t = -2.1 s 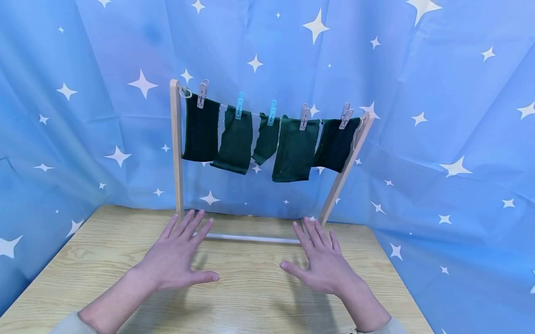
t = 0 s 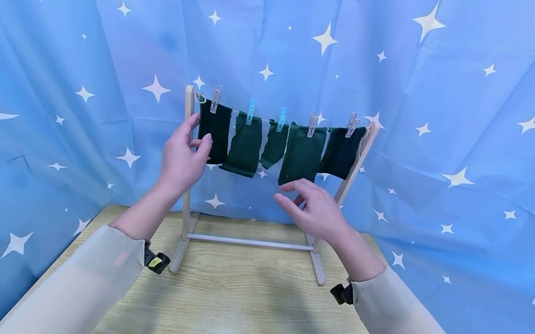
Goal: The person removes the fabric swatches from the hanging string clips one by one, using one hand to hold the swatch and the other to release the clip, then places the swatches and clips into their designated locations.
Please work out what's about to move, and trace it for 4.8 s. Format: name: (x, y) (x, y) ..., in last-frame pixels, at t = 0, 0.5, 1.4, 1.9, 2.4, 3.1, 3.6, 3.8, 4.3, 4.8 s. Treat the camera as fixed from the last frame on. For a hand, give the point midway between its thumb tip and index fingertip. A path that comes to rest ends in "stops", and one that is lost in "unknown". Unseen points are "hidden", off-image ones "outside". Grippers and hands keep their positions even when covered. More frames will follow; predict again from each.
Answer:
dark green rectangular fabric swatch: (216, 133) (217, 132) (211, 141) (209, 141) (207, 142) (205, 145) (202, 142) (203, 149) (191, 171) (167, 199)
grey clothespin: (216, 99) (216, 99) (216, 99) (216, 99) (212, 106) (211, 108) (217, 102) (232, 101) (308, 154) (350, 216)
left hand: (212, 123) (212, 118) (210, 121) (208, 126) (208, 124) (205, 124) (201, 120) (201, 121) (191, 138) (168, 171)
right hand: (284, 195) (278, 183) (249, 134) (222, 93) (216, 94) (215, 100) (226, 96) (244, 97) (321, 155) (361, 215)

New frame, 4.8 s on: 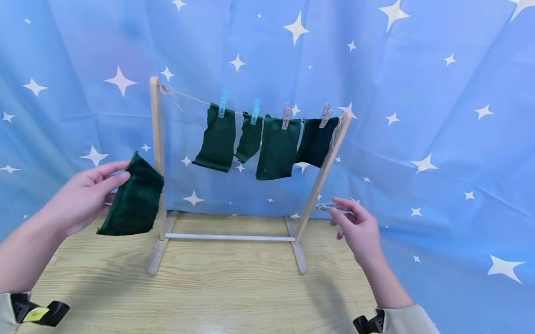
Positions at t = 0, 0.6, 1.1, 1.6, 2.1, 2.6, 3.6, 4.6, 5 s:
dark green rectangular fabric swatch: (135, 198) (106, 228) (99, 242) (93, 250) (97, 249) (95, 250) (90, 245) stops
grey clothespin: (327, 206) (337, 236) (329, 245) (325, 245) stops
left hand: (136, 167) (110, 200) (103, 215) (102, 222) (105, 224) (101, 238) (95, 249) stops
right hand: (337, 204) (346, 236) (338, 247) stops

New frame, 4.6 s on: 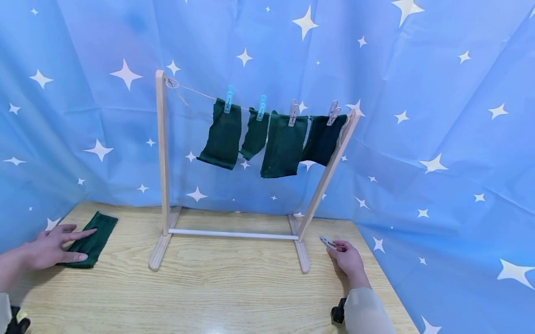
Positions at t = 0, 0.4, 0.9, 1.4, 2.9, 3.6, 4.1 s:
left hand: (95, 242) (97, 240) (100, 225) (133, 208) (224, 120) (227, 124) (225, 126)
right hand: (338, 246) (338, 246) (340, 244) (349, 219) (238, 88) (232, 92) (241, 98)

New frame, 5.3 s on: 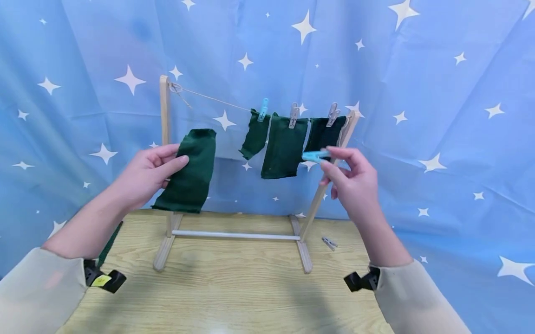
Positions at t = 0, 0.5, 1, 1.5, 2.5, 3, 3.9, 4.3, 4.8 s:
green ragged-edged fabric swatch: (189, 173) (160, 208) (132, 231) (127, 238) (131, 242) stops
turquoise clothespin: (316, 156) (341, 220) (349, 244) (346, 244) stops
left hand: (194, 152) (161, 188) (134, 210) (128, 218) (139, 222) (135, 224) (149, 218) (141, 214) (148, 243)
right hand: (331, 156) (352, 220) (361, 243) (358, 246) stops

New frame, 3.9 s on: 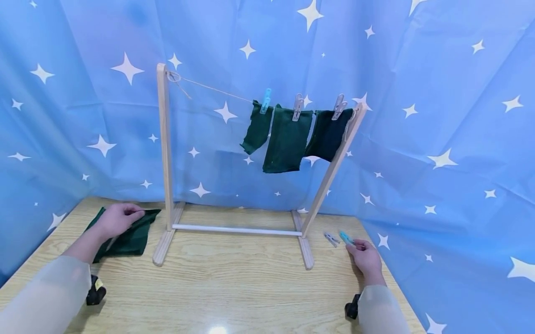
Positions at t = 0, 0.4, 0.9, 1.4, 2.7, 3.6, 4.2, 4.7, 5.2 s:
green ragged-edged fabric swatch: (132, 236) (133, 233) (134, 237) (134, 240) (131, 241) (124, 245) stops
left hand: (148, 213) (141, 209) (147, 238) (148, 230) (140, 244) (139, 232) (157, 212) (199, 197) (244, 141)

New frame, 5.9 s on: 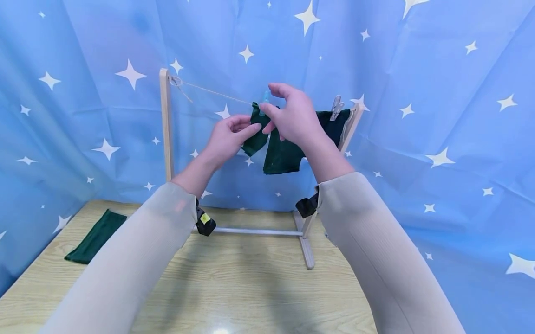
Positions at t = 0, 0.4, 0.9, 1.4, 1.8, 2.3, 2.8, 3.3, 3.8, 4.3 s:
small green fabric scrap: (257, 133) (257, 133) (256, 133) (243, 146) (226, 169) (208, 205) (196, 227) (191, 242) (195, 252) (192, 265)
turquoise clothespin: (265, 100) (265, 106) (274, 100) (301, 121) (326, 172) (340, 226) (333, 250) (328, 249) stops
left hand: (265, 122) (263, 122) (263, 122) (249, 129) (231, 153) (211, 191) (200, 213) (195, 228) (199, 242) (198, 254)
right hand: (269, 93) (269, 96) (283, 91) (314, 116) (337, 171) (351, 226) (345, 253) (339, 253) stops

